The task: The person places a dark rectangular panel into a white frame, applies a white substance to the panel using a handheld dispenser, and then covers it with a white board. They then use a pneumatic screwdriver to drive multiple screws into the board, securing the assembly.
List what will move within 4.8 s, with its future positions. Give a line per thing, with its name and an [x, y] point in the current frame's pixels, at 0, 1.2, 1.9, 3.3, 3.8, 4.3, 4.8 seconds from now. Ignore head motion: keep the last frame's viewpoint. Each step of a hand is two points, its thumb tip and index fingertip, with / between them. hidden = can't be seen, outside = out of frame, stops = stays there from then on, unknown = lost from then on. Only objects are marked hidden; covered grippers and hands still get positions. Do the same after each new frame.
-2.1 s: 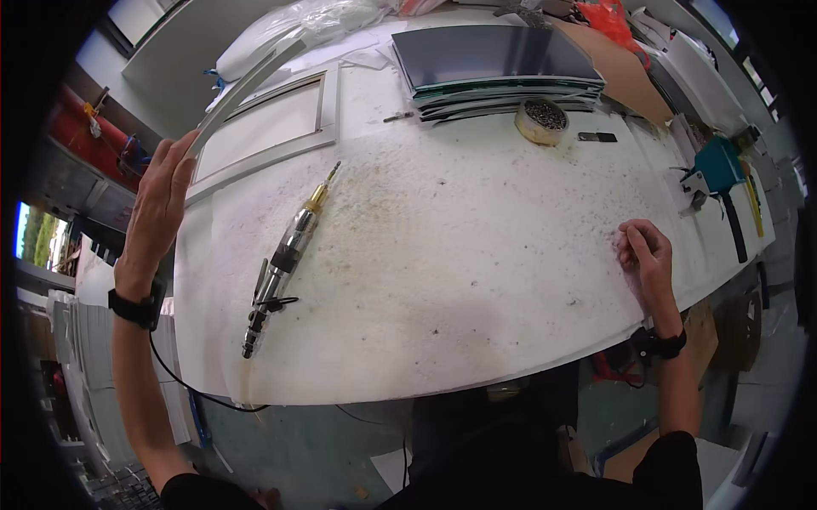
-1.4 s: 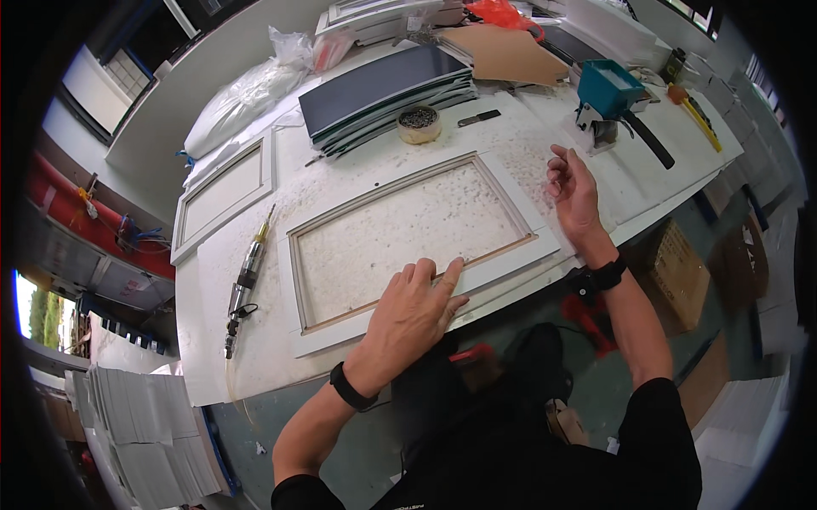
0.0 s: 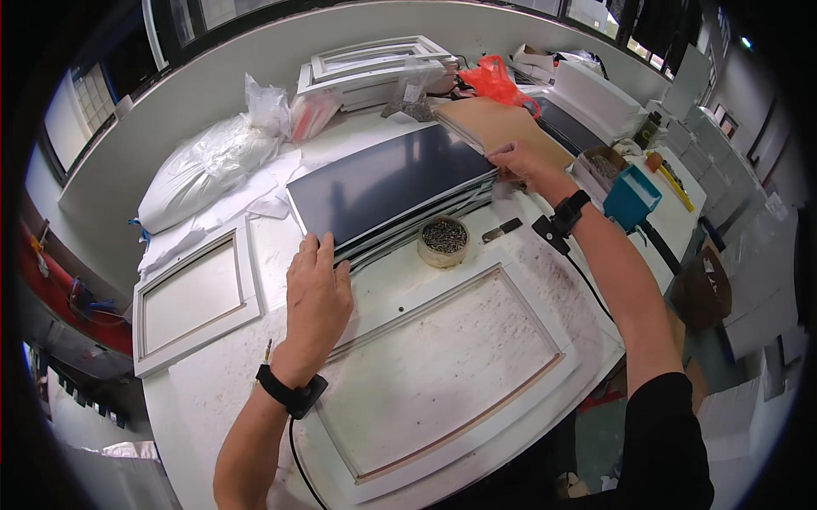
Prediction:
dark rectangular panel: [389, 181] [402, 152] [477, 290] [427, 366] [428, 367] [423, 364] [433, 367]
left hand: [342, 265]/[327, 237] [343, 270]/[332, 233] [328, 472]/[309, 448] [334, 467]/[313, 444] [332, 467]/[314, 444] [337, 468]/[319, 446] [327, 468]/[313, 444]
right hand: [488, 157]/[488, 159] [487, 102]/[483, 107] [601, 241]/[580, 236] [526, 299]/[510, 301] [529, 299]/[513, 301] [518, 291]/[512, 304] [517, 291]/[531, 293]

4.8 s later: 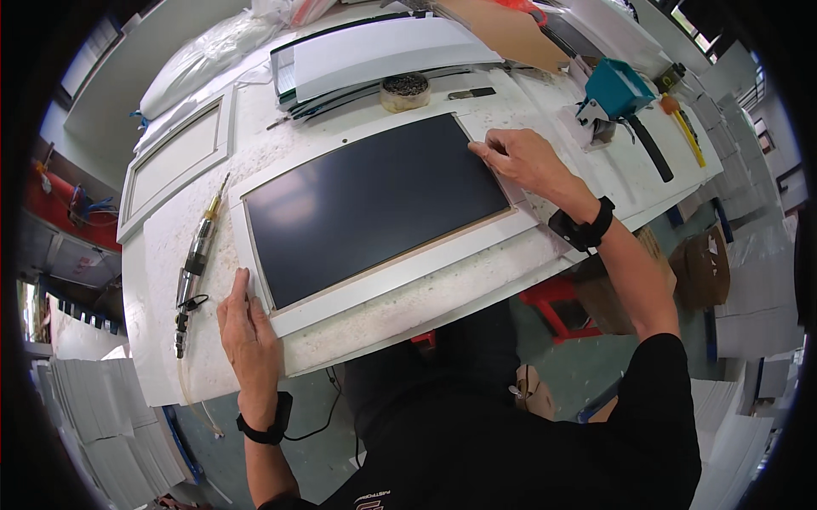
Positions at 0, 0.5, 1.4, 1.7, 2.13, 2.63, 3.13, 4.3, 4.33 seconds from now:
dark rectangular panel: [373, 204] [403, 186] [399, 185] [392, 189] [366, 204] stops
teal glue roller dispenser: [615, 98] [615, 98] [615, 98] [615, 98] [611, 91] [622, 95] [623, 77] [477, 102] [474, 103]
left hand: [252, 303]/[243, 273] [389, 245]/[383, 193] [426, 205]/[408, 154] [409, 231]/[396, 174] [577, 159]/[544, 105] [586, 149]/[561, 115] [552, 254]/[561, 209] [261, 302]/[245, 271] [261, 302]/[245, 271]
right hand: [477, 146]/[496, 158] [502, 237]/[509, 180] [496, 243]/[503, 186] [498, 236]/[504, 183] [625, 131]/[639, 122] [629, 128]/[639, 140] [637, 125]/[640, 106] [518, 116]/[525, 100] [514, 116]/[522, 101]

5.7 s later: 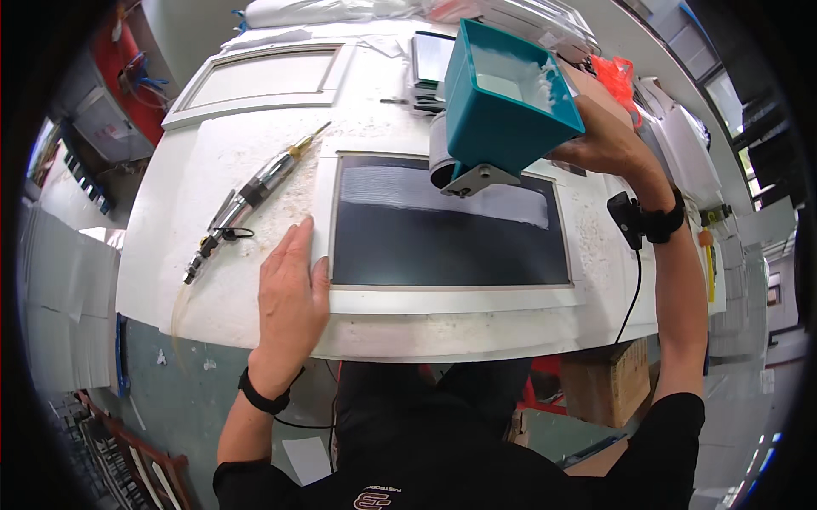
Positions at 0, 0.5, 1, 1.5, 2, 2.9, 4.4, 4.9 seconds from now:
teal glue roller dispenser: [500, 108] [595, 218] [524, 208] [371, 177] [552, 187] [696, 220] [685, 221] [685, 221]
left hand: [324, 265]/[311, 220] [309, 260]/[304, 219] [298, 255]/[302, 213] [302, 258]/[297, 214] [296, 255]/[292, 212] [282, 251]/[286, 213] [295, 268]/[294, 225] [308, 277]/[304, 233]
right hand: [520, 152]/[523, 133] [622, 248]/[630, 233] [562, 243]/[567, 229] [421, 227]/[420, 203] [569, 230]/[577, 217] [686, 248]/[690, 252] [622, 187]/[635, 167] [594, 114]/[596, 110]

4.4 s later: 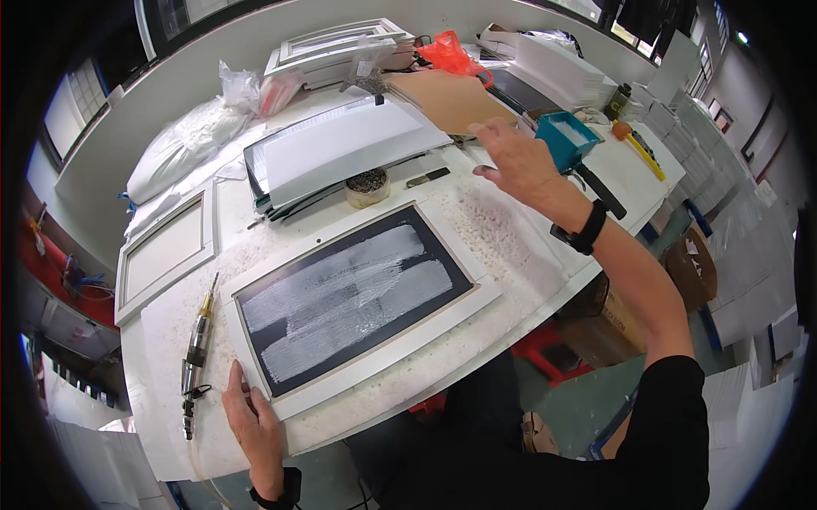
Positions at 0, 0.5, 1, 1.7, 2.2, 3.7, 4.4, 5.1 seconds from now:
white paper sheet: [351, 147] [347, 147] [336, 140] [329, 91] [329, 91] [329, 91] [329, 91] hidden
white board with brown back: [449, 99] [449, 99] [449, 99] [452, 101] [454, 61] [412, 396] [384, 347] [395, 255]
left hand: [253, 394]/[235, 364] [262, 397]/[243, 367] [265, 396]/[247, 367] [265, 397]/[250, 370] [265, 398]/[250, 370] [269, 440]/[290, 438] [230, 392]/[251, 380] [257, 404]/[255, 393]
right hand: [482, 163]/[483, 135] [422, 115]/[423, 109] [406, 135]/[402, 128] [452, 108]/[447, 86] [467, 82]/[468, 66] [557, 345]/[531, 355] [539, 274]/[519, 267] [474, 178]/[463, 161]

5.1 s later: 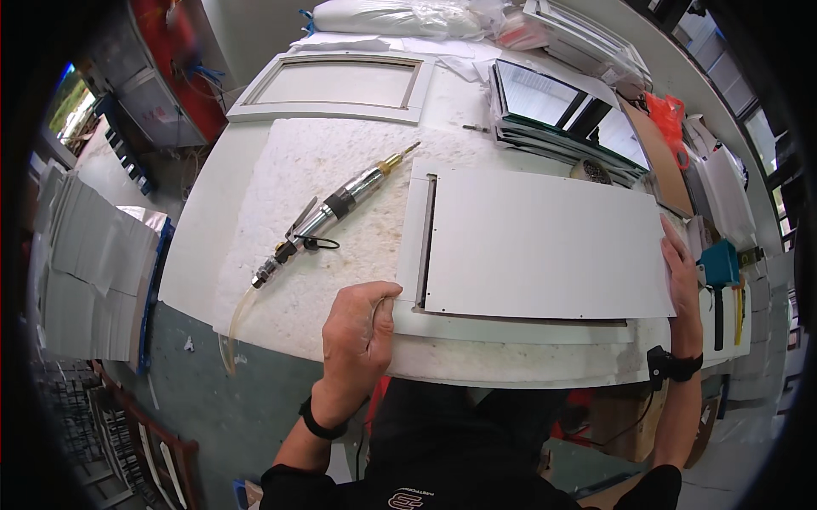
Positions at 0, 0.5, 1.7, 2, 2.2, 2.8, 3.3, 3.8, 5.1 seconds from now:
white rectangular frame: [530, 255] [525, 256] [519, 268] [519, 268] [519, 268] [519, 268] [519, 268] [519, 268] [528, 336]
white board with brown back: [551, 245] [546, 251] [536, 256] [532, 259] [537, 263] [556, 270] [554, 270] [561, 276] [556, 346]
left hand: [386, 301]/[390, 289] [389, 305]/[394, 296] [420, 311]/[434, 221] [414, 318]/[436, 208] [402, 321]/[430, 208] [401, 311]/[434, 208] [587, 267]/[595, 220] [585, 267]/[597, 218] [577, 345]/[604, 301]
right hand: [665, 241]/[661, 220] [657, 242]/[654, 221] [646, 247]/[645, 227] [637, 252]/[634, 235] [623, 253]/[622, 237] [601, 266]/[611, 244] [603, 268]/[612, 243] [606, 327]/[619, 266] [588, 404]/[577, 390]

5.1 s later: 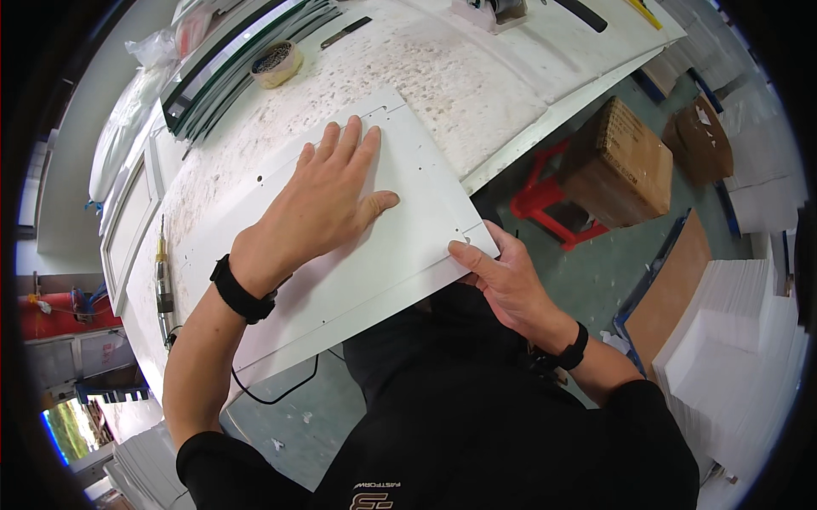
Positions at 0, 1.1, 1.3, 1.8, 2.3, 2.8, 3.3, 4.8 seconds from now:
white rectangular frame: [334, 240] [328, 228] [322, 215] [310, 203] [311, 201] [304, 202] [308, 208] [308, 208]
white board with brown back: [332, 236] [325, 222] [319, 213] [312, 197] [316, 196] [309, 197] [306, 203] [306, 203]
silver pneumatic screwdriver: [163, 291] [163, 291] [163, 291] [163, 291] [163, 291] [163, 291] [182, 306] hidden
left hand: [383, 198]/[368, 132] [336, 324]/[348, 290] [347, 295]/[352, 256] [306, 338]/[270, 310] [301, 337]/[273, 315] [312, 335]/[281, 312] [305, 318]/[275, 295] [418, 400]/[422, 394]
right hand: [456, 242]/[447, 230] [471, 201]/[463, 197] [480, 207]/[470, 212] [418, 251]/[392, 229] [324, 274]/[289, 219] [250, 271]/[211, 214] [183, 295]/[165, 314] unknown

